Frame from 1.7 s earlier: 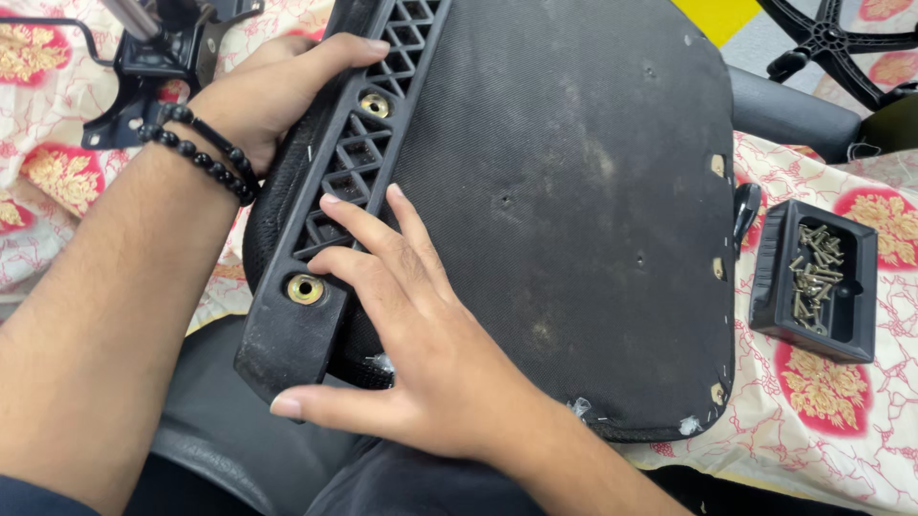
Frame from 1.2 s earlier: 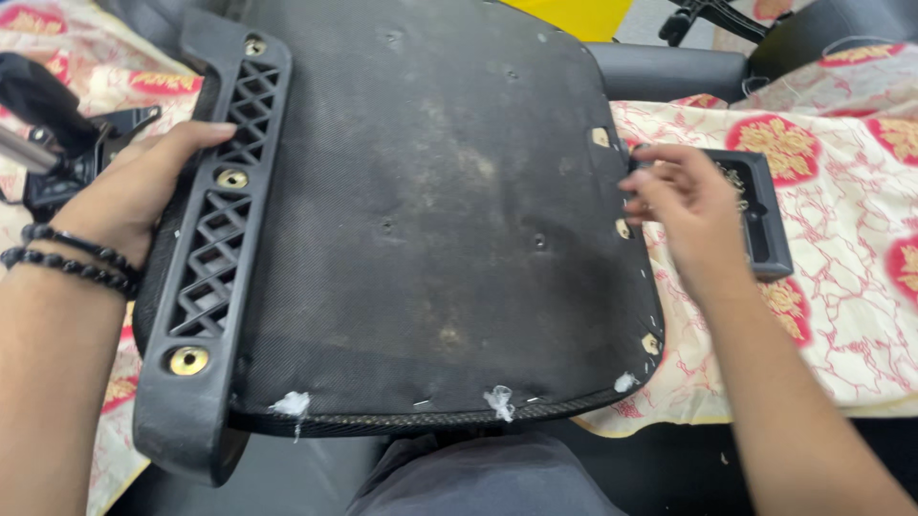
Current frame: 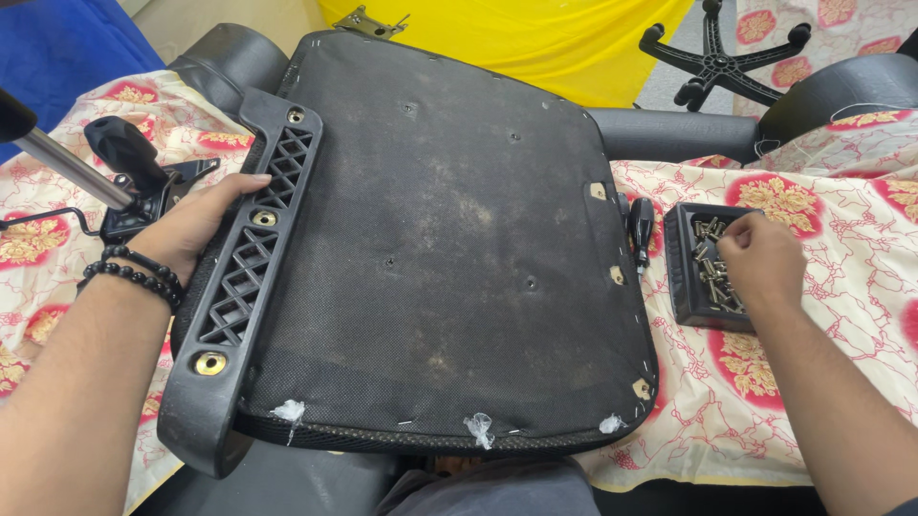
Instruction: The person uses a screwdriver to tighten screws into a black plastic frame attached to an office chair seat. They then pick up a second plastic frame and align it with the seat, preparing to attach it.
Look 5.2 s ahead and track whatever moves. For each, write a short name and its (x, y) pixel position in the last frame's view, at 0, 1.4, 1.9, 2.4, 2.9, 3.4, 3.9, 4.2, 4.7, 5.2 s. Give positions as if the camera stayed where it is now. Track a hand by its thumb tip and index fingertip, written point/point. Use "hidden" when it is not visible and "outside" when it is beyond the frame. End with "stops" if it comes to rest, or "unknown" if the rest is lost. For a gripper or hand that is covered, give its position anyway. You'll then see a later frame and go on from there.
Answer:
black-handled screwdriver: (641, 252) (641, 252) (641, 252) (641, 252) (641, 252) (641, 252) (641, 252) (647, 222) (618, 149) (355, 164)
metal screw: hidden (170, 326) (184, 325) (170, 326) (196, 318) (200, 314) (223, 327) stops
left hand: (262, 183)/(276, 194) (242, 157)/(262, 169) (247, 156)/(266, 172) (254, 155)/(269, 168) (255, 149)/(273, 169) (257, 154)/(273, 172) (264, 157)/(281, 177) stops
right hand: (727, 241)/(734, 237) (178, 339)/(171, 318) (188, 358)/(183, 314) (162, 347)/(173, 315) (165, 341)/(194, 302) (163, 333)/(208, 311) (634, 195)/(647, 194) (644, 234)/(663, 239) (644, 116)/(642, 124) (389, 146)/(405, 126)

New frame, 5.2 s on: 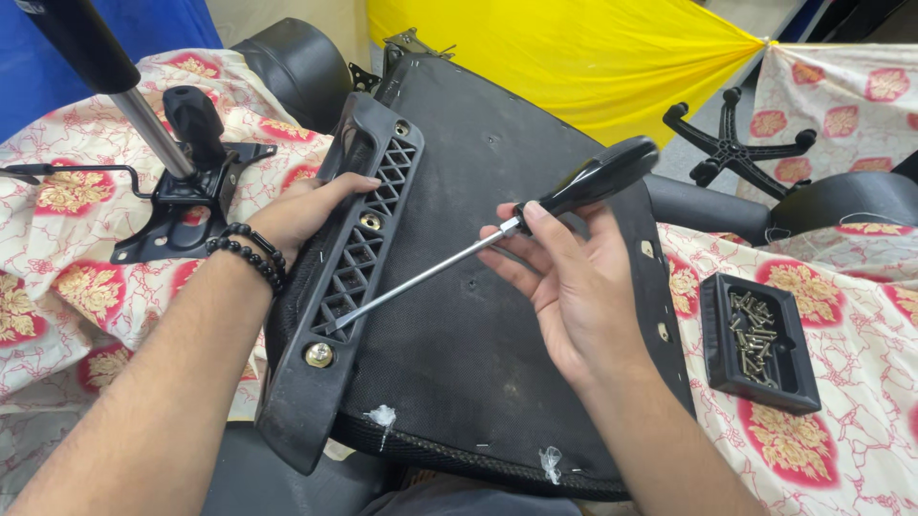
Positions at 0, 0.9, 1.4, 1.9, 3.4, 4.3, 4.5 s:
black-handled screwdriver: (514, 226) (516, 220) (503, 195) (489, 193) (482, 179) (447, 173) (448, 177)
right hand: (538, 212)/(547, 193) (532, 203)/(561, 173) (498, 209)/(546, 132) (503, 208)/(458, 114) (463, 178)/(394, 125) (419, 222)/(383, 159) (472, 180)/(366, 137)

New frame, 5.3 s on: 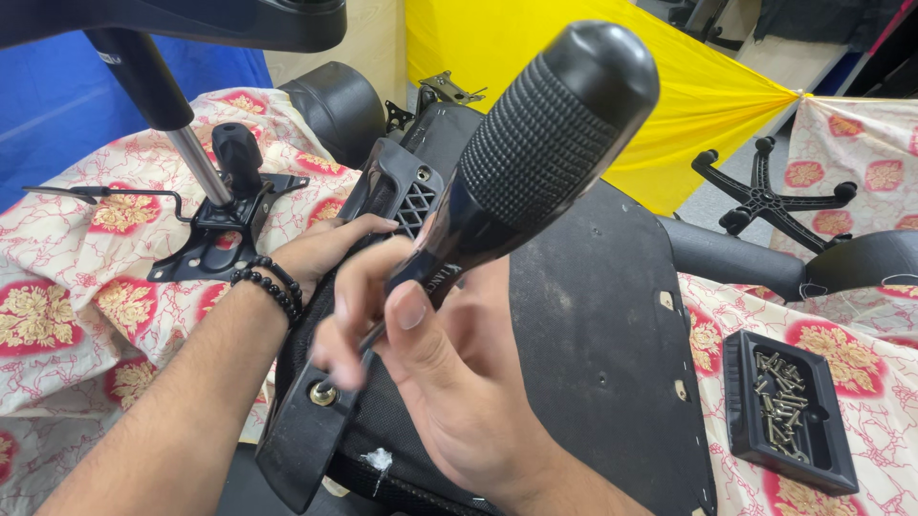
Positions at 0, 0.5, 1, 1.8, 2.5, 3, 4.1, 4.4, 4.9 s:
black-handled screwdriver: (445, 258) (432, 247) (433, 251) (416, 244) (419, 259) (399, 258) (416, 255) (412, 262) (429, 279)
left hand: (388, 221)/(392, 242) (378, 206)/(388, 240) (383, 213)/(391, 238) (392, 218)/(402, 239) (386, 224)/(399, 244) (390, 220)/(413, 244) (377, 219)/(384, 252) (391, 222)/(403, 245) (382, 218)/(398, 237)
right hand: (425, 295)/(398, 223) (469, 250)/(373, 206) (473, 245)/(374, 176) (446, 267)/(367, 223) (429, 257)/(347, 224) (395, 287)/(355, 214) (439, 290)/(374, 247) (453, 287)/(349, 235) (476, 292)/(364, 238)

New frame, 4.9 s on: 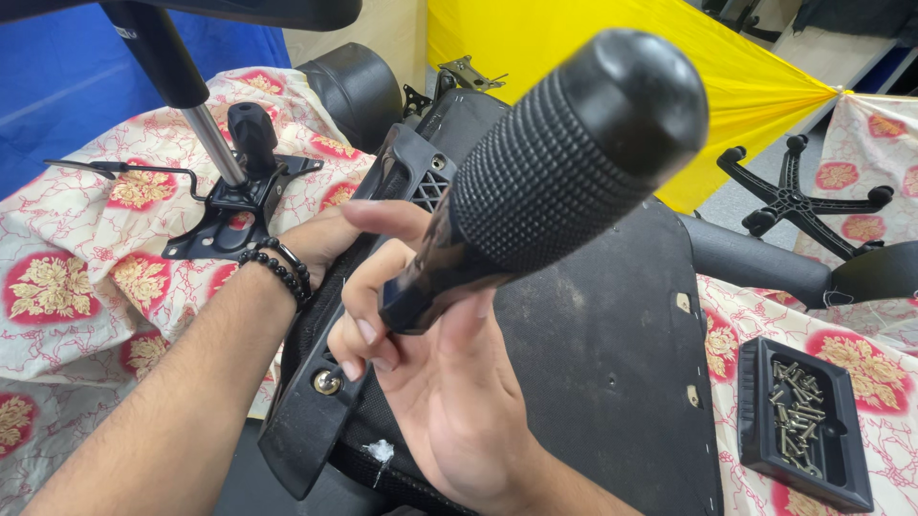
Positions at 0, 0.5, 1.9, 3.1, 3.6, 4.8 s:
black-handled screwdriver: (438, 272) (425, 251) (454, 245) (428, 222) (423, 226) (414, 212)
metal screw: (327, 381) (333, 379) (312, 367) (296, 373) (294, 372) (305, 364)
left hand: (394, 209)/(411, 228) (400, 214)/(417, 235) (400, 203)/(408, 219) (397, 200)/(408, 216) (398, 202)/(407, 220) (399, 196)/(420, 210)
right hand: (486, 287)/(373, 228) (475, 252)/(363, 214) (489, 249)/(389, 209) (443, 232)/(401, 195) (452, 232)/(392, 194) (426, 240)/(398, 213)

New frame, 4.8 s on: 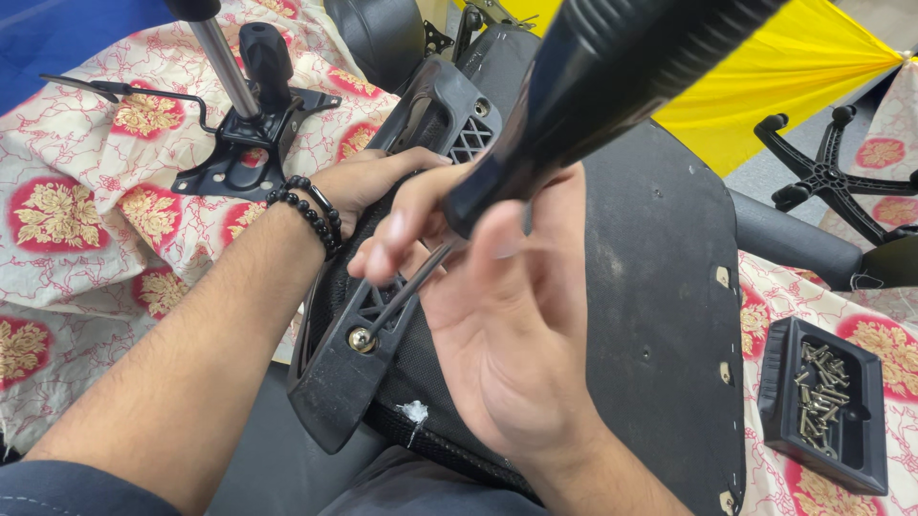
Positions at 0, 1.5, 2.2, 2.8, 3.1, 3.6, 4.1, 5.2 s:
black-handled screwdriver: (502, 172) (450, 209) (505, 174) (489, 192) (504, 194) (499, 190) (508, 170) (540, 229)
left hand: (443, 152)/(460, 170) (430, 153)/(442, 180) (441, 162)/(445, 188) (445, 159)/(448, 182) (441, 156)/(444, 181) (437, 157)/(434, 186) stops
right hand: (524, 208)/(474, 171) (480, 253)/(422, 199) (573, 180)/(440, 146) (507, 239)/(475, 181) (549, 212)/(468, 181) (530, 219)/(455, 118) (537, 179)/(475, 100) (502, 283)/(489, 207)

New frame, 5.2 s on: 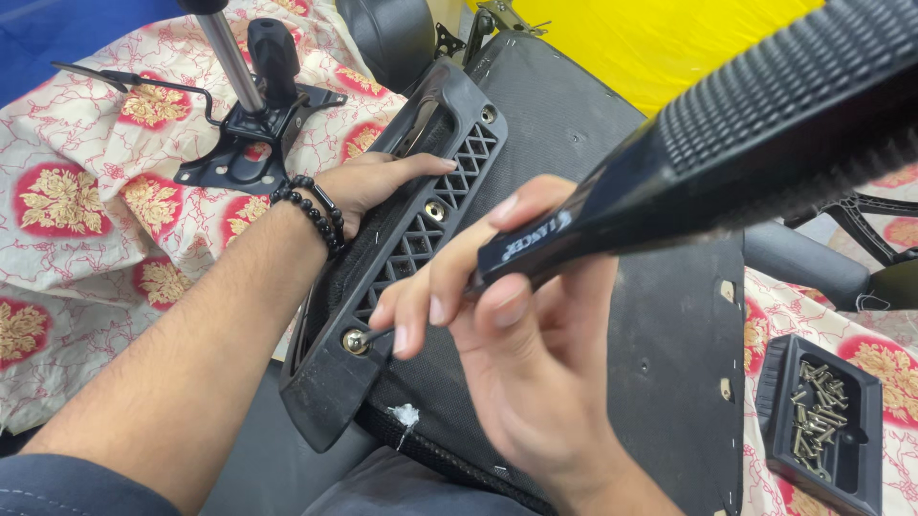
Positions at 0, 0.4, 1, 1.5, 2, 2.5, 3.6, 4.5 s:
black-handled screwdriver: (545, 241) (513, 240) (471, 278) (508, 245) (460, 302) (731, 224) (758, 373) (758, 373)
left hand: (447, 167)/(443, 192) (443, 163)/(445, 187) (445, 171)/(445, 185) (446, 165)/(456, 187) (448, 167)/(443, 190) (446, 170)/(438, 197) (443, 179)/(448, 211) (472, 139)/(472, 169)
right hand: (506, 297)/(495, 217) (575, 255)/(436, 228) (479, 353)/(407, 290) (547, 290)/(459, 235) (407, 379)/(398, 306) (839, 202)/(750, 185) (799, 405)/(805, 407) (794, 407)/(825, 427)

